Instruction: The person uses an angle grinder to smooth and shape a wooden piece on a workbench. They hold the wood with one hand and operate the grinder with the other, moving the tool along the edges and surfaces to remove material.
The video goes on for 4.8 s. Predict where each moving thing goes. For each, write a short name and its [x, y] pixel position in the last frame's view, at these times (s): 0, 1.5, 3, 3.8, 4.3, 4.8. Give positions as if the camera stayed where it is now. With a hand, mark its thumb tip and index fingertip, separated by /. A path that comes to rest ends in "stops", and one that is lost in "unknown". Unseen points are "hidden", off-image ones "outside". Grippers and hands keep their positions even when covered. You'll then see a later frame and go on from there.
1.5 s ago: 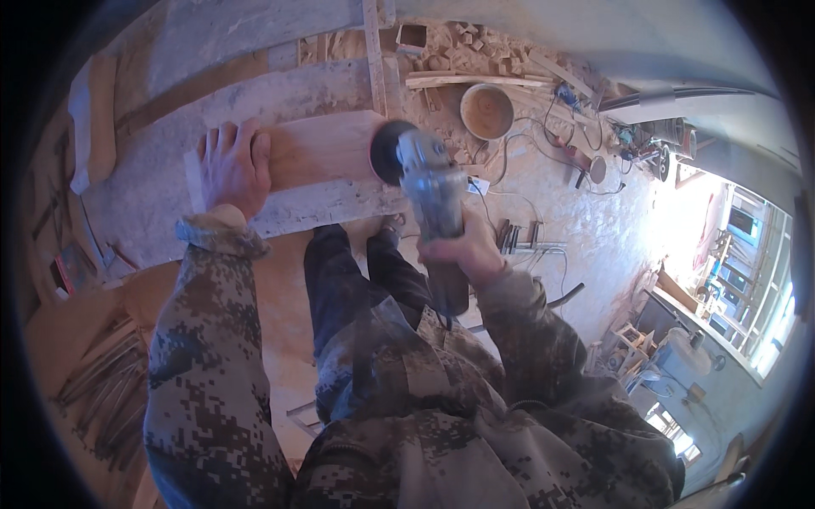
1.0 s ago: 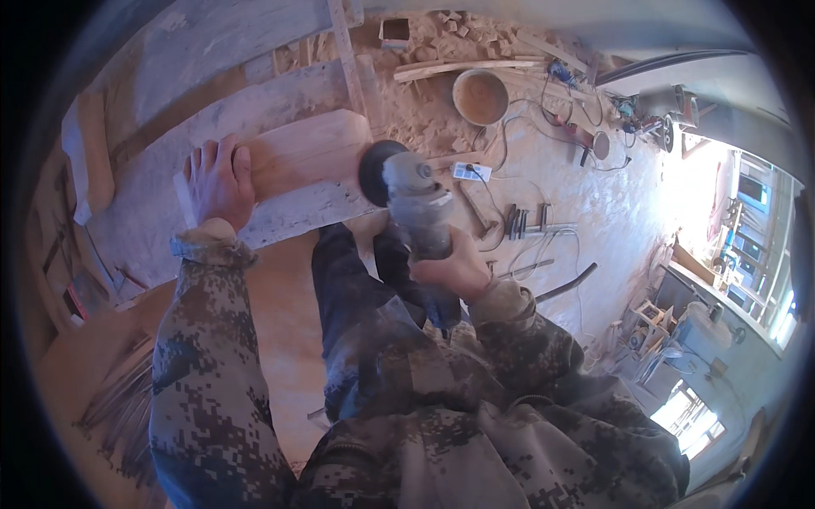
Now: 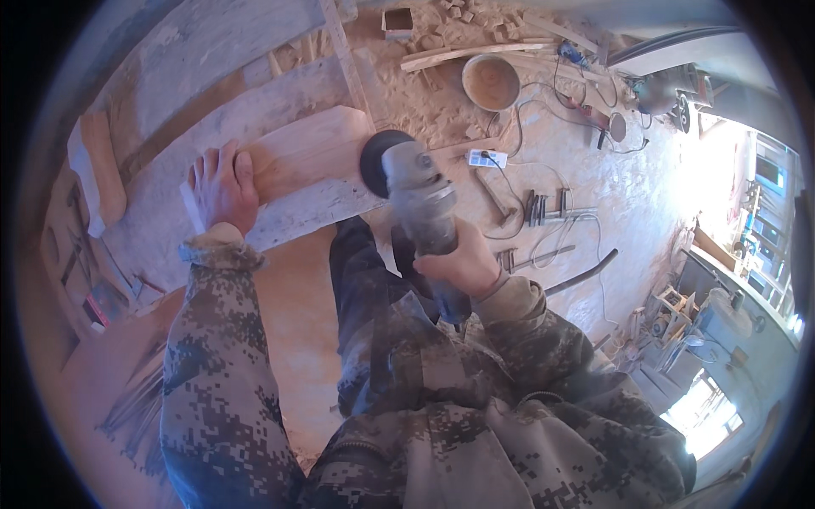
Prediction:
gray angle grinder with sanding disc: [424, 211] [415, 191] [415, 187] [408, 198] [422, 211] [430, 237]
right hand: [420, 262]/[421, 234] [409, 243]/[404, 218] [409, 238]/[408, 216] [406, 257]/[409, 221] [417, 269]/[420, 230] [428, 293]/[430, 250]

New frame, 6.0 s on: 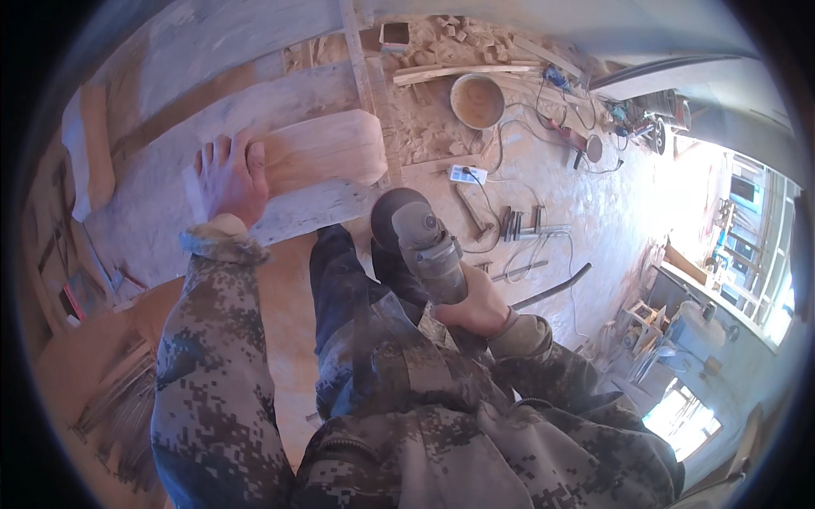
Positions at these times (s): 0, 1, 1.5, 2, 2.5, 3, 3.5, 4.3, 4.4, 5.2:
gray angle grinder with sanding disc: [433, 258] [428, 232] [423, 166] [449, 267] [488, 266] [489, 268] [475, 243] [408, 160] [411, 155] [413, 171]
shaped wooden block: [287, 158] [279, 157] [276, 156] [278, 160] [284, 200] [301, 197] [288, 159] stops
left hand: [255, 147]/[246, 132] [243, 148]/[233, 133] [239, 147]/[227, 132] [250, 161]/[228, 140] [279, 226]/[272, 180] [289, 240]/[275, 162] [288, 177]/[285, 122] [287, 141]/[280, 122] stops
right hand: [433, 307]/[430, 270] [415, 274]/[406, 258] [413, 193]/[400, 193] [447, 303]/[435, 291] [485, 293]/[469, 287] [479, 293]/[469, 288] [458, 280]/[454, 258] [399, 214]/[399, 192] [399, 207]/[399, 186] [400, 226]/[398, 203]

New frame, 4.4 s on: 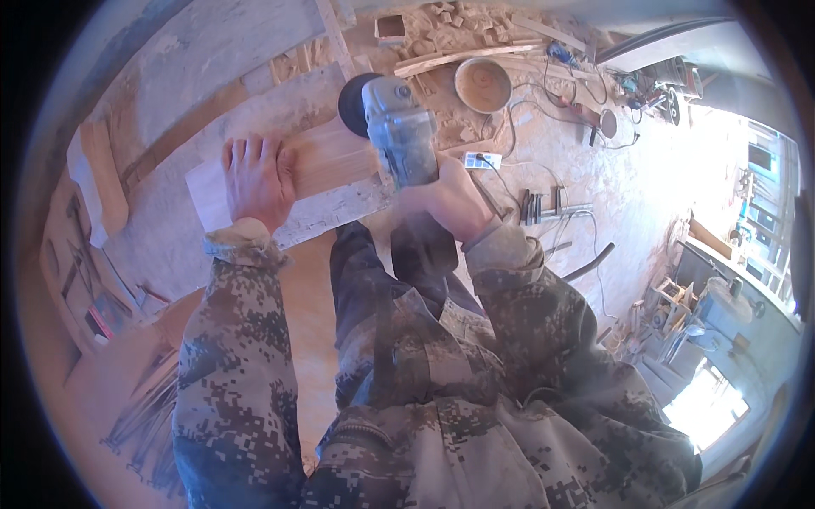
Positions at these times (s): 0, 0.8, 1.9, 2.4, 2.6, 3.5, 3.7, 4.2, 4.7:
gray angle grinder with sanding disc: [407, 150] [412, 165] [421, 225] [412, 227] [432, 223] [406, 197] [414, 206] [409, 194] [454, 178]
left hand: [286, 149]/[278, 132] [284, 150]/[275, 128] [443, 246]/[444, 232] [438, 249]/[440, 234] [449, 247]/[451, 236] [430, 215]/[433, 208] [435, 224]/[438, 215] [431, 210]/[434, 202] [388, 198]/[384, 183]
right hand: [399, 204]/[400, 182] [403, 222]/[402, 199] [416, 275]/[415, 242] [414, 277]/[415, 242] [420, 275]/[421, 241] [407, 251]/[404, 218] [411, 258]/[410, 223] [407, 246]/[405, 212] [435, 215]/[432, 197]

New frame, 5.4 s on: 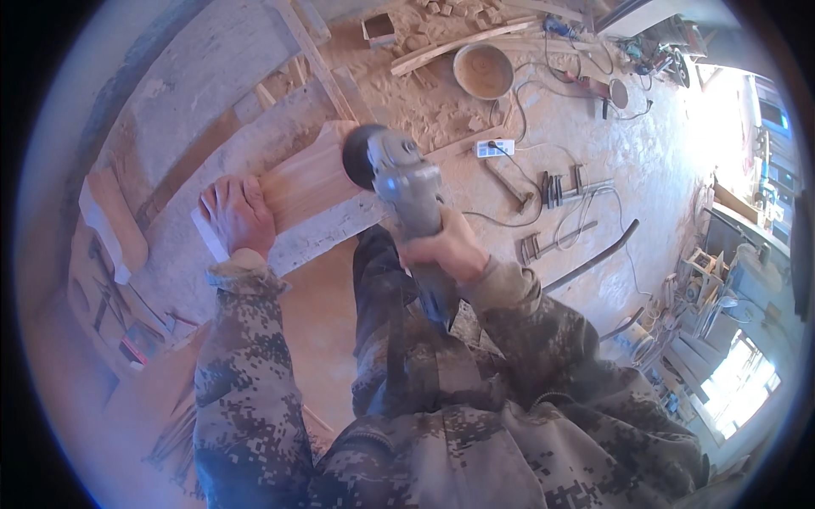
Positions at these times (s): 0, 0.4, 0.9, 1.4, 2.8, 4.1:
gray angle grinder with sanding disc: [414, 204] [427, 231] [422, 204] [418, 191] [453, 255] [426, 215]
left hand: [251, 181]/[247, 180] [252, 182]/[249, 182] [251, 181]/[246, 181] [246, 183]/[243, 182] [282, 219]/[261, 163] [295, 227]/[251, 173]
right hand: [405, 250]/[401, 232] [421, 278]/[413, 251] [422, 253]/[415, 232] [420, 236]/[411, 220] [451, 293]/[443, 275] [432, 265]/[425, 235]

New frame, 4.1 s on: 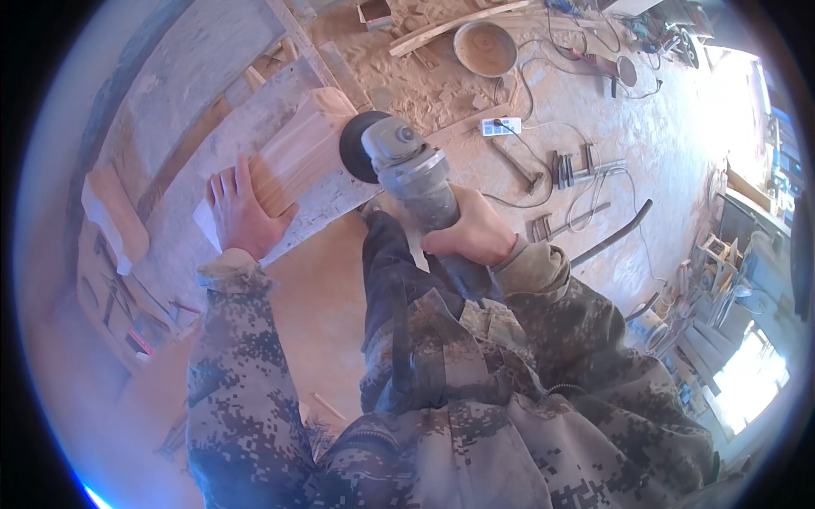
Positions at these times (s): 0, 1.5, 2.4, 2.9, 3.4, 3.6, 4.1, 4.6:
gray angle grinder with sanding disc: [419, 187] [406, 156] [422, 174] [404, 108] [429, 162] [404, 152] [400, 131] [414, 157]
right hand: [426, 239]/[420, 209] [414, 211]/[413, 182] [433, 231]/[430, 194] [404, 159]/[407, 138] [435, 219]/[430, 183] [412, 204]/[416, 175] [411, 185]/[410, 160] [424, 213]/[420, 184]

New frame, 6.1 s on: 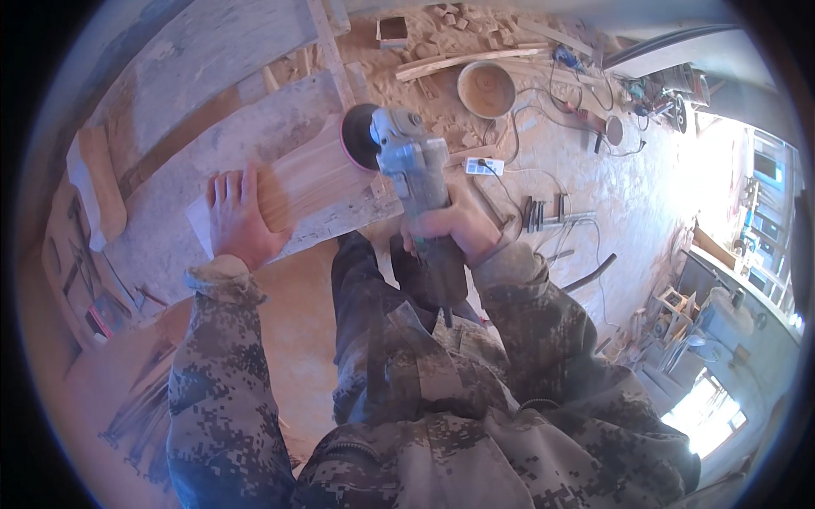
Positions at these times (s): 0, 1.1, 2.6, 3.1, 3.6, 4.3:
gray angle grinder with sanding disc: [416, 178] [409, 172] [424, 224] [425, 157] [423, 179] [435, 199]
right hand: [415, 229]/[404, 213] [407, 229]/[405, 204] [430, 281]/[428, 240] [417, 206]/[416, 184] [421, 228]/[411, 207] [440, 236]/[421, 224]

